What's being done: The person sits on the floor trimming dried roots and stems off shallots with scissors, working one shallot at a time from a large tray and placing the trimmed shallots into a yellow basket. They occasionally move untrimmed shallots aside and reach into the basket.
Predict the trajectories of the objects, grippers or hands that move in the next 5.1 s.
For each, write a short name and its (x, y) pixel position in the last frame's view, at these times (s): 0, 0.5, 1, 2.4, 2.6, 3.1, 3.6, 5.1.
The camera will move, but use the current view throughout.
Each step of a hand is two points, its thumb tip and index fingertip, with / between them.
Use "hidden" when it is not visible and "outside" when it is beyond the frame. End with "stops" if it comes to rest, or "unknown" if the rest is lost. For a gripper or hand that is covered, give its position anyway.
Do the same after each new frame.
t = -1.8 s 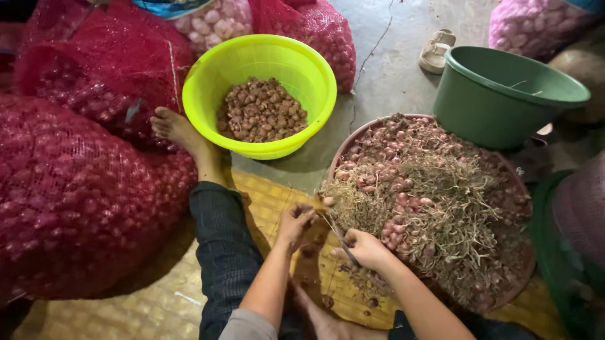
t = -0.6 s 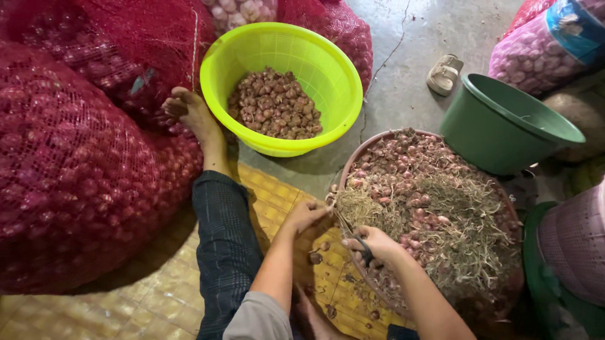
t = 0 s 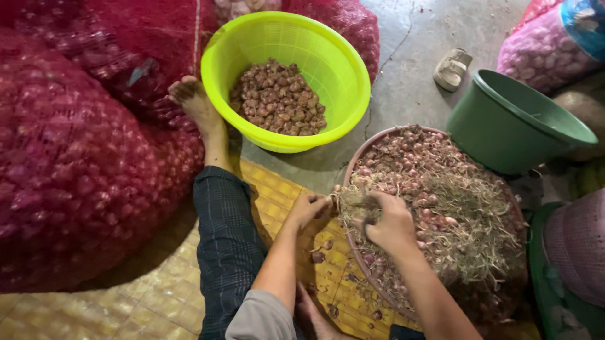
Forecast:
black-handled scissors: (368, 215) (401, 174) (401, 206) (432, 275) (420, 286) (415, 284) (433, 277) (408, 282)
clump of pale dried stems: (359, 201) (386, 173) (378, 189) stops
left hand: (331, 198)/(333, 201) (314, 194)/(317, 192) (327, 244)/(319, 239) (394, 270)/(393, 257) (396, 266)/(390, 249) (389, 261)/(383, 248) (398, 267)/(396, 259) (374, 293)/(370, 285)
right hand: (358, 223)/(371, 199) (404, 185)/(412, 164) (386, 211)/(407, 189) (416, 277)/(428, 258) (409, 310)/(425, 285) (405, 298)/(421, 284) (416, 274)/(430, 258) (398, 273)/(403, 261)

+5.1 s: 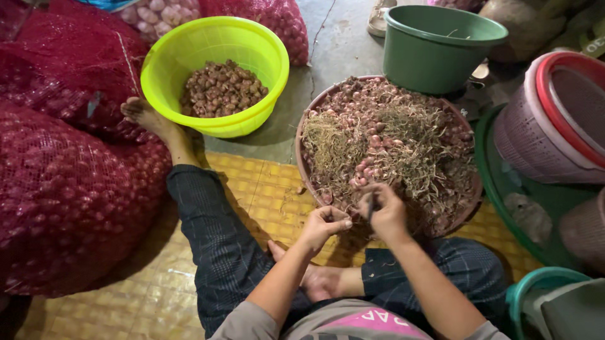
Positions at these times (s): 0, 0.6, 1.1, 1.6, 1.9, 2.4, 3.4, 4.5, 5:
black-handled scissors: (371, 205) (362, 207) (341, 220) (355, 214) (379, 209) (384, 214) (372, 213) (359, 219) (483, 204)
left hand: (349, 223)/(347, 218) (300, 188)/(300, 177) (323, 203)/(320, 201) (342, 202)/(333, 197) (342, 214)/(340, 211) (347, 224)/(349, 221) (301, 225)/(262, 233) (342, 212)/(340, 216) (336, 220)/(339, 218)
right hand: (361, 200)/(363, 190) (351, 212)/(364, 197) (336, 233)/(344, 219) (347, 225)/(358, 213) (365, 212)/(377, 200) (371, 219)/(381, 200) (362, 215)/(369, 198) (347, 222)/(354, 203) (468, 199)/(483, 186)

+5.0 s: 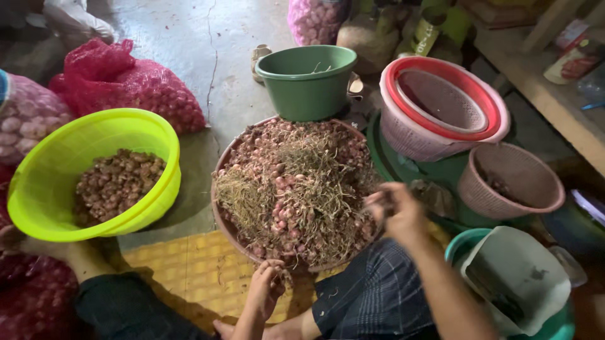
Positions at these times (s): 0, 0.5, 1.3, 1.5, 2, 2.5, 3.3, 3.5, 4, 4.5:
black-handled scissors: (386, 205) (451, 170) (328, 207) (324, 209) (317, 210) (329, 201) (321, 211) (319, 208) (324, 203) (308, 193)
left hand: (278, 267)/(280, 264) (168, 178)/(159, 180) (294, 178)/(289, 178) (293, 185)/(288, 190) (297, 195)/(295, 196) (302, 180)/(297, 173) (297, 195)/(293, 193) (293, 193)/(289, 192) (280, 171)/(274, 166) (283, 182)/(279, 181)
right hand: (374, 206)/(379, 190) (438, 175)/(454, 162) (319, 212)/(323, 211) (314, 214)/(319, 214) (310, 216)/(317, 209) (318, 205)/(325, 202) (311, 218)/(314, 213) (310, 214)/(317, 209) (312, 207)/(316, 206) (297, 199)/(305, 197)

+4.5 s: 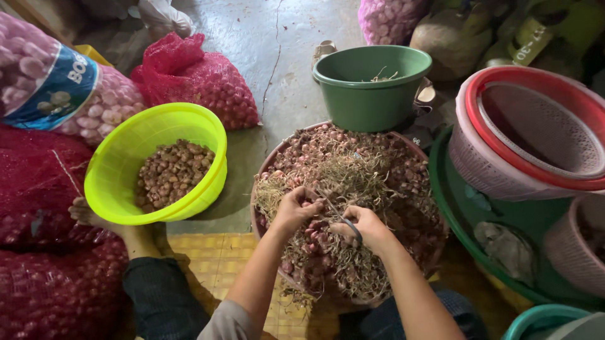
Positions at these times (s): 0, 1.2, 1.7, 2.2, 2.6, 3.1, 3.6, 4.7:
black-handled scissors: (346, 222) (359, 233) (363, 237) (363, 238) (357, 243) (362, 235) (367, 244) (362, 258)
left hand: (320, 204)/(316, 202) (315, 206)/(312, 204) (319, 209)/(314, 201) (323, 209)/(320, 201) (319, 216)/(316, 218) (300, 214)/(301, 212) (286, 217)/(288, 212) (307, 232)/(307, 227)
right hand: (332, 227)/(342, 225) (342, 234)/(349, 229) (349, 242)/(355, 236) (351, 245)/(357, 241) (343, 248)/(351, 244) (345, 239)/(354, 232) (351, 251)/(357, 241) (348, 265)/(354, 259)

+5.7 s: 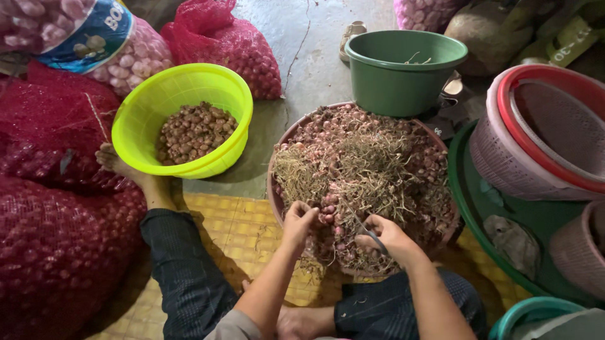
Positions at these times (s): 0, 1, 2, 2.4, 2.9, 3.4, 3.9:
black-handled scissors: (371, 235) (368, 235) (373, 230) (374, 230) (375, 232) (357, 231) (367, 229)
left hand: (321, 210)/(314, 210) (320, 209)/(320, 210) (252, 148)/(237, 138) (335, 197)/(332, 192) (336, 200)/(331, 191) (330, 207)/(332, 208) (322, 220)/(318, 212)

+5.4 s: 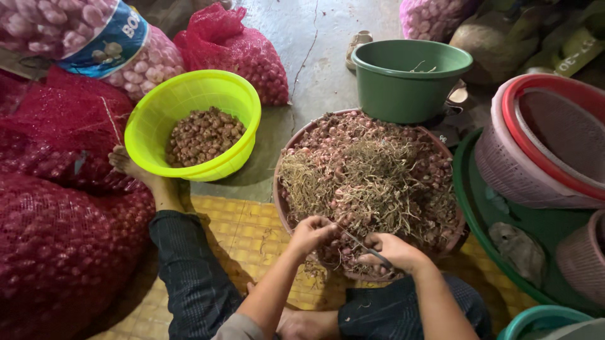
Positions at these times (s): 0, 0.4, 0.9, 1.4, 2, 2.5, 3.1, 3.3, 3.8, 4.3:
black-handled scissors: (369, 249) (366, 244) (376, 237) (386, 250) (372, 244) (402, 225) (383, 170) (384, 162) (396, 183) (406, 186)
tied bunch of shallots with dried stems: (377, 177) (377, 177) (377, 177) (377, 177) (377, 177) (377, 177) (361, 180) (358, 180) (360, 187) (363, 186)
left hand: (334, 227)/(332, 227) (338, 225)/(336, 226) (343, 224)/(341, 223) (350, 218)/(345, 219) (351, 226)/(345, 230) (238, 153)/(202, 129) (312, 235)/(308, 223) (326, 239)/(318, 216) (348, 250)/(337, 219) (336, 201)/(333, 189)
right hand: (361, 259)/(364, 249) (359, 253)/(364, 246) (364, 242)/(371, 232) (377, 259)/(383, 253) (365, 253)/(372, 248) (385, 230)/(391, 220) (372, 176)/(387, 155) (371, 173)/(384, 152) (384, 189)/(389, 160) (391, 191)/(415, 176)

